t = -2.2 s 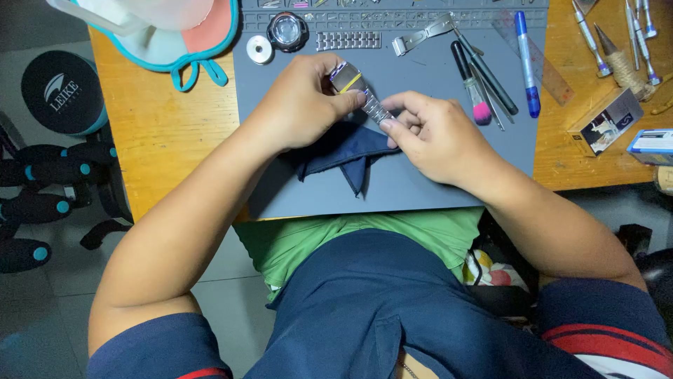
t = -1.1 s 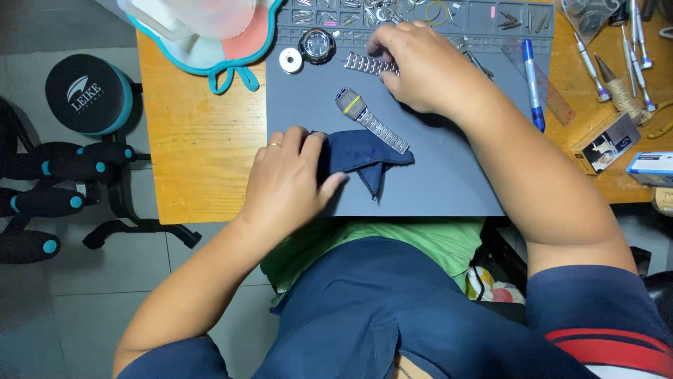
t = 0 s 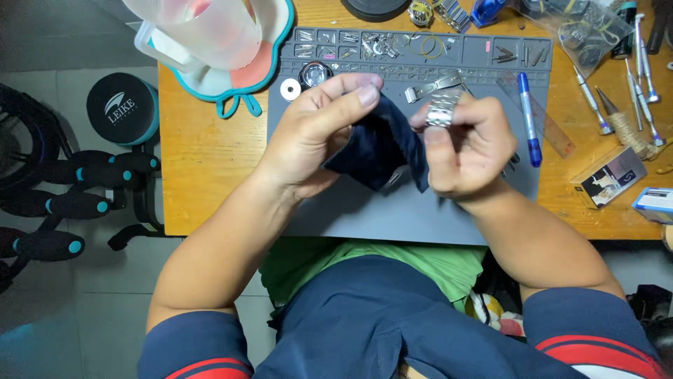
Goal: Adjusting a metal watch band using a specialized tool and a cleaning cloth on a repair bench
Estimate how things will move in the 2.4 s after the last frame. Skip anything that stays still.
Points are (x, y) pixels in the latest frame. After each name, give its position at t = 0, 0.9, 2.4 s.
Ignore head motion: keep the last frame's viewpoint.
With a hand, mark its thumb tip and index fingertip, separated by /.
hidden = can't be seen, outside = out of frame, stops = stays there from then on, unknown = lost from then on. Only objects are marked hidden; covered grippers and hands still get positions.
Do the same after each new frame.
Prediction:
navy blue cleaning cloth: (379, 144) (422, 119) (405, 102)
left hand: (372, 96)/(380, 83) (407, 133)/(432, 74) (400, 108)/(395, 125)
right hand: (434, 126)/(448, 121) (406, 152)/(422, 134) (417, 135)/(419, 120)

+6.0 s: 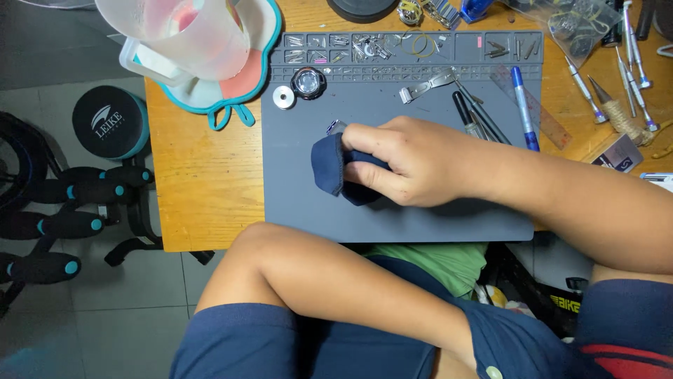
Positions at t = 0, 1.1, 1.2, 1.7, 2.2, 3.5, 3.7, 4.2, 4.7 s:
navy blue cleaning cloth: (336, 166) (384, 145) (399, 130) (396, 124) (386, 135) (370, 119) (367, 118) (354, 118) (356, 122)
right hand: (357, 161)/(344, 162) (393, 142)/(384, 138) (397, 138)/(393, 134) (392, 114)/(397, 137) (390, 138)/(389, 139) (391, 131)/(386, 137) (392, 128)/(387, 132) (389, 131)/(392, 135) (389, 137)/(395, 142)

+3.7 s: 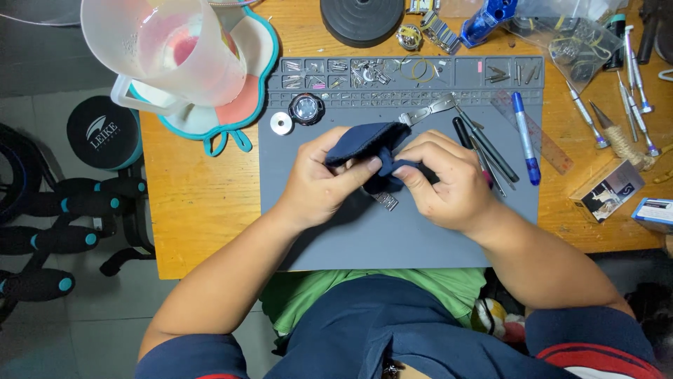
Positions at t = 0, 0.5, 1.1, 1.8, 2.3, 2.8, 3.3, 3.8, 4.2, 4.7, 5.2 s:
navy blue cleaning cloth: (373, 149) (360, 150) (362, 153) (375, 187) (395, 147) (394, 169) (389, 176) (366, 158) (401, 162) (402, 149) (400, 143)
short silver link watch band section: hidden hidden hidden hidden (387, 127) (388, 156) hidden hidden hidden (360, 165) (365, 142)
left hand: (376, 163)/(374, 139) (379, 161)/(367, 142) (385, 165)/(382, 148) (383, 182)/(384, 187) (376, 161)/(383, 157) (366, 154)/(373, 180) (369, 158)/(382, 160) (328, 125)/(348, 120) (360, 136)/(378, 131) (355, 155)/(370, 121) (354, 147)/(362, 125)
right hand: (399, 162)/(394, 164) (396, 165)/(399, 167) (396, 169)/(401, 173) (415, 163)/(405, 141) (427, 137)/(417, 147) (409, 160)/(392, 158) (415, 156)/(393, 158) (400, 182)/(390, 175) (453, 122)/(435, 121) (443, 158)/(422, 130) (435, 144)/(416, 128)

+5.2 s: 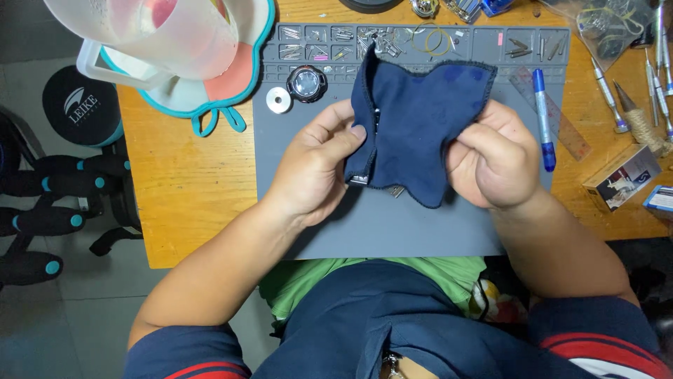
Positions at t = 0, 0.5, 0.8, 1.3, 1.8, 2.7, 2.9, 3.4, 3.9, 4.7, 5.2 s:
navy blue cleaning cloth: (415, 128) (419, 121) (412, 127) (387, 127) (436, 123) (394, 156) (403, 146) (408, 165) (426, 147) (425, 200) (412, 191)
short silver link watch band section: (375, 126) (374, 116) (386, 124) (418, 132) (444, 139) hidden hidden hidden hidden hidden hidden
left hand: (363, 132)/(372, 106) (360, 121)/(370, 111) (365, 129)/(373, 120) (383, 144)/(385, 132) (399, 170)/(403, 160) outside outside (523, 364)/(494, 351) (434, 244)/(435, 224) (405, 198)/(391, 187) (358, 146)/(373, 119)
right hand: (454, 130)/(435, 111) (436, 127)/(443, 95) (426, 135)/(428, 113) (399, 151)/(404, 129) (478, 107)/(457, 99) (408, 138)/(390, 137) (415, 137)/(399, 117) (439, 143)/(414, 146) (452, 121)/(446, 153) (428, 146)/(409, 171) (427, 138)/(409, 150)

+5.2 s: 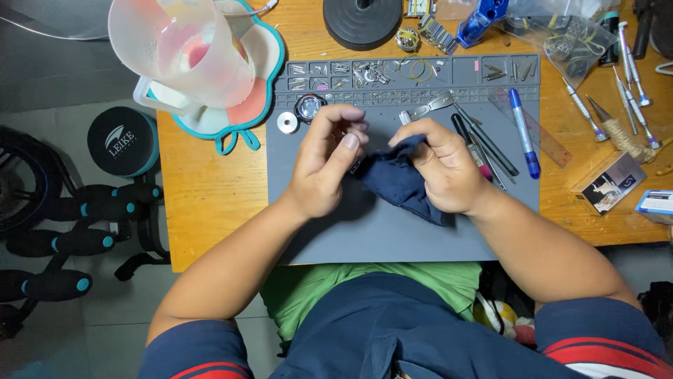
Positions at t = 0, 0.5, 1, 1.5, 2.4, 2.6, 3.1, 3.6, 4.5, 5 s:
navy blue cleaning cloth: (402, 181) (404, 172) (405, 176) (410, 174) (402, 180) (402, 183) (400, 174) (399, 180) (381, 163) (384, 159)
left hand: (352, 141)/(364, 121) (379, 154)/(390, 138) (370, 143)/(387, 140) (382, 157)/(389, 152) (379, 156)/(386, 151) (378, 156)/(384, 152) (378, 155)/(381, 137) (377, 150)/(386, 141) (374, 141)/(367, 143) (382, 148)/(379, 142)
right hand: (410, 135)/(397, 147) (415, 125)/(419, 158) (417, 128)/(416, 160) (427, 123)/(428, 157) (414, 124)/(409, 151) (406, 131)/(399, 148) (413, 123)/(411, 143) (401, 138)/(405, 151) (395, 155)/(380, 134) (390, 150)/(387, 152)

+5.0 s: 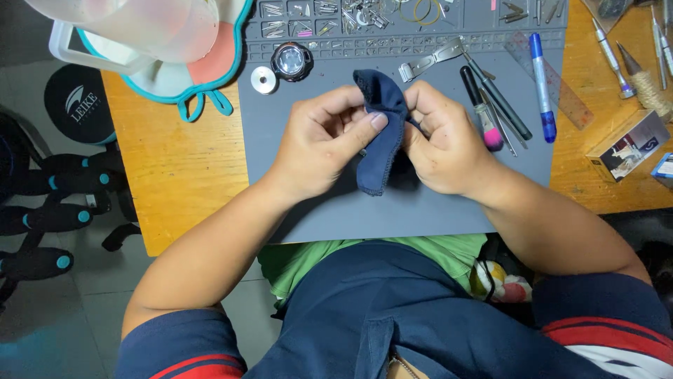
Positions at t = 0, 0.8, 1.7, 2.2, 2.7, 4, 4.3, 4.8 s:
navy blue cleaning cloth: (383, 128) (361, 117) (363, 115) (362, 111) (358, 113) (375, 141) (374, 142) (383, 148)
left hand: (381, 115)/(377, 106) (346, 93)/(348, 82) (373, 105)/(368, 93) (359, 97)/(368, 92) (363, 95)/(363, 89) (378, 119)/(370, 120) (377, 122)/(387, 110) (387, 127)/(391, 119)
right hand: (389, 116)/(386, 118) (391, 125)/(376, 93) (380, 132)/(392, 132) (388, 124)/(389, 120) (382, 139)/(386, 120) (389, 128)/(391, 130) (387, 134)/(398, 138) (393, 124)/(385, 125)

